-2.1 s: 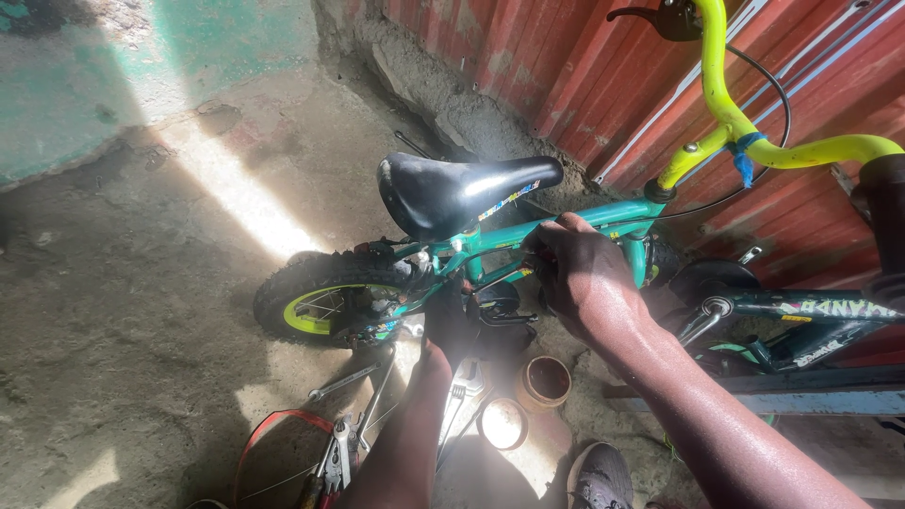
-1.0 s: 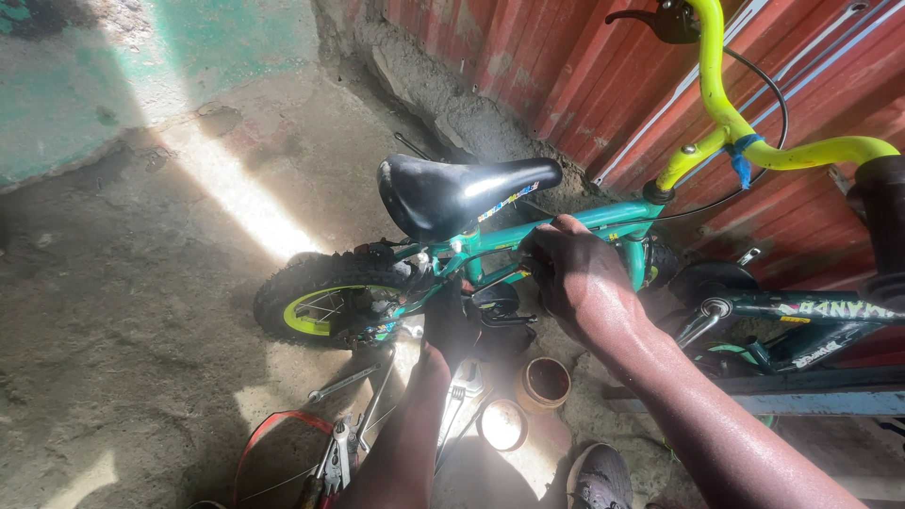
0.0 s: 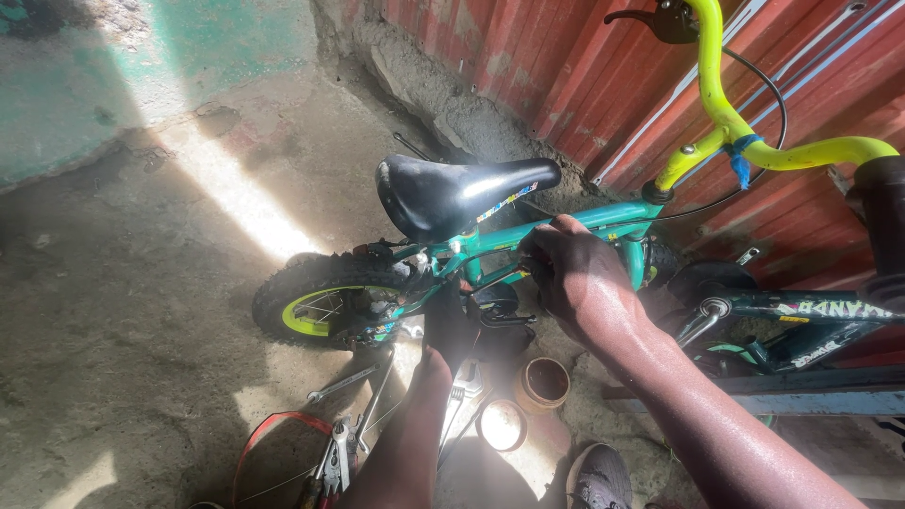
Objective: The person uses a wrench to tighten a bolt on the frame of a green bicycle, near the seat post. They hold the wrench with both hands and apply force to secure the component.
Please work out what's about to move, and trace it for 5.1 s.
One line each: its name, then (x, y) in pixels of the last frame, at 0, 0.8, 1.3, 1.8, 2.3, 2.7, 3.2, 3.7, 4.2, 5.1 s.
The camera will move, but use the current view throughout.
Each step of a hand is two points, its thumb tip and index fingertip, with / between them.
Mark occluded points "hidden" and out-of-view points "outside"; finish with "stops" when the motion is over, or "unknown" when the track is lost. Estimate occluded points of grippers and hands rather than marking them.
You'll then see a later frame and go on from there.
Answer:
black brake cable housing: (501, 279) (499, 279) (499, 279) (506, 291) (513, 284) (504, 274) (506, 273) (514, 247) stops
left hand: (472, 297)/(464, 283) (466, 302)/(469, 289) (468, 297)/(466, 287) (468, 295)/(463, 284) (471, 298)/(464, 292) (456, 317)/(450, 306) (441, 329)/(436, 313) (429, 316)/(421, 312) (429, 324)/(431, 304) (425, 326)/(425, 303)
right hand: (531, 262)/(527, 265) (525, 267)/(519, 266) (524, 266)/(519, 264) (533, 272)/(527, 262) (543, 262)/(535, 260) (545, 255)/(535, 249) (552, 253)/(544, 246) (564, 256)/(557, 247) (571, 255)/(565, 245) (573, 255)/(569, 242)

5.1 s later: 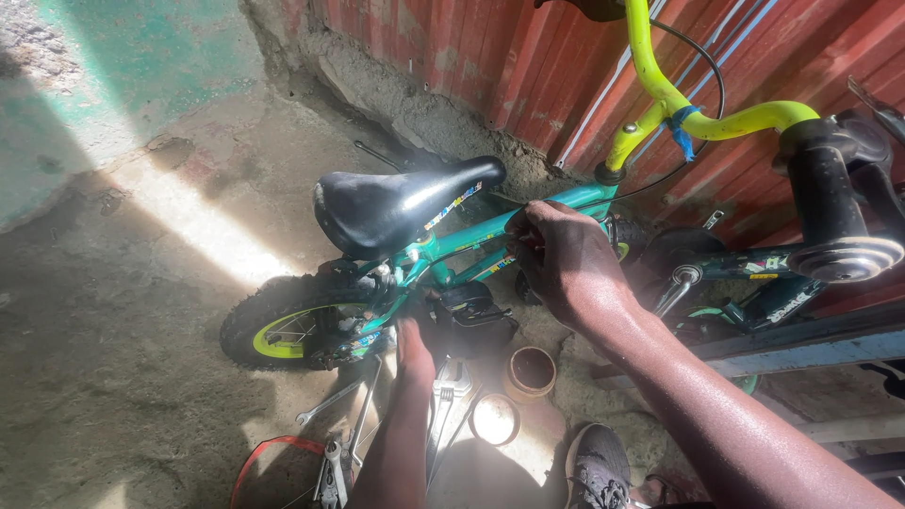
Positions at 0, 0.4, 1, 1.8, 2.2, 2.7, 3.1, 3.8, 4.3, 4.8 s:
black brake cable housing: (482, 242) (481, 241) (465, 281) stops
left hand: (411, 333)/(408, 310) (407, 323)/(401, 313) (424, 299)/(418, 288) (444, 299)/(443, 290) (445, 296)/(441, 283) (443, 303)/(444, 295) stops
right hand: (520, 251)/(514, 239) (517, 256)/(509, 246) (490, 267)/(483, 261) (482, 266)/(476, 265) (488, 253)/(496, 252) (484, 263)/(484, 268) (471, 266)/(469, 265) (485, 257)/(481, 250) (493, 246)/(490, 238) (475, 265)/(481, 238)

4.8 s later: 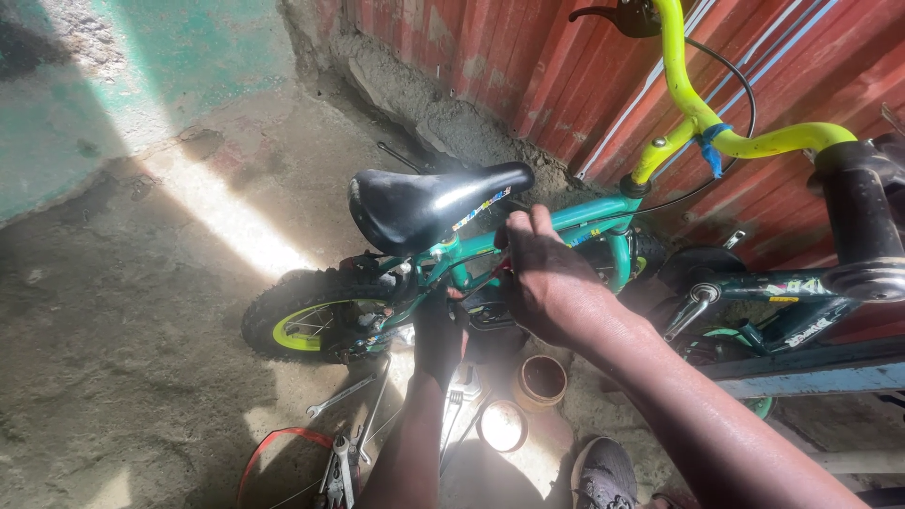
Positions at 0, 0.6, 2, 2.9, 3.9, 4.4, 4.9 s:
right hand: (501, 268)/(507, 242) (515, 268)/(514, 265) (514, 263)/(513, 260) (521, 261)/(535, 243) (496, 258)/(493, 250) (490, 264)/(502, 260) (495, 263)/(490, 251)

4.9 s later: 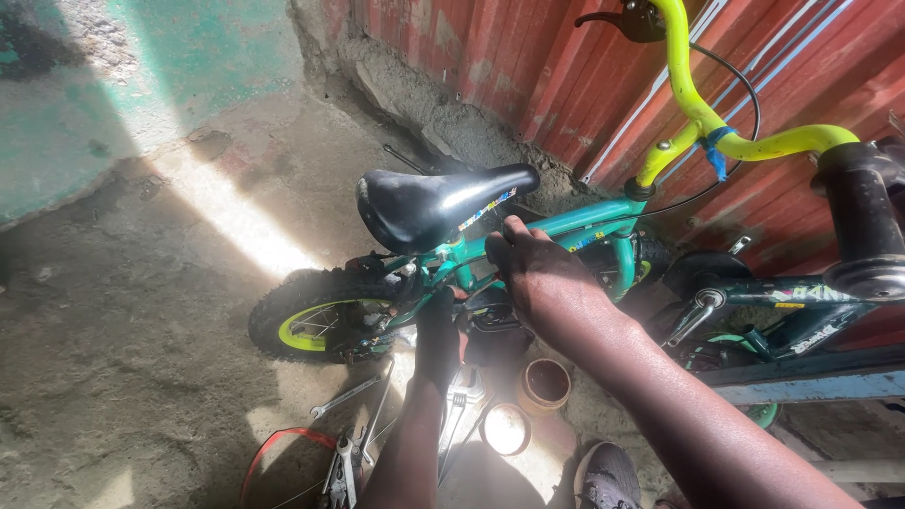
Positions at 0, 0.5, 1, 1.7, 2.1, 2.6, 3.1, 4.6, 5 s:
left hand: (467, 305)/(465, 292) (470, 306)/(462, 290) (466, 313)/(462, 293) (466, 279)/(457, 289) (446, 288)/(454, 295) (456, 276)/(452, 287) (466, 295)/(464, 291) (463, 328)/(465, 308) (459, 309)/(467, 297)
right hand: (502, 264)/(497, 252) (495, 248)/(499, 254) (496, 266)/(505, 270) (495, 259)/(504, 240) (504, 261)/(498, 253) (518, 272)/(499, 236) (503, 227)/(494, 221) (498, 278)/(503, 269) (506, 250)/(491, 251)

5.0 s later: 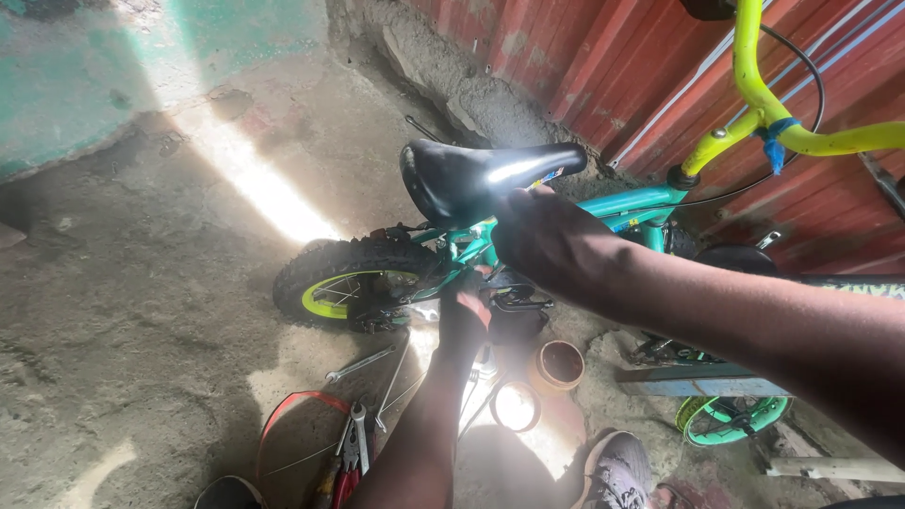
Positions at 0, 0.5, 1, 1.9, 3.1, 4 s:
black brake cable housing: (495, 273) (493, 267) (497, 268) (498, 268) (508, 273) (487, 244)
left hand: (481, 284)/(489, 272) (492, 301)/(488, 284) (499, 284)/(472, 273) (488, 300)/(486, 274) (482, 273)/(492, 271) (491, 280)/(487, 260)
right hand: (542, 225)/(525, 225) (531, 240)/(528, 232) (531, 247)/(523, 211) (539, 217)/(532, 217) (546, 250)/(549, 248) (533, 245)/(533, 251)

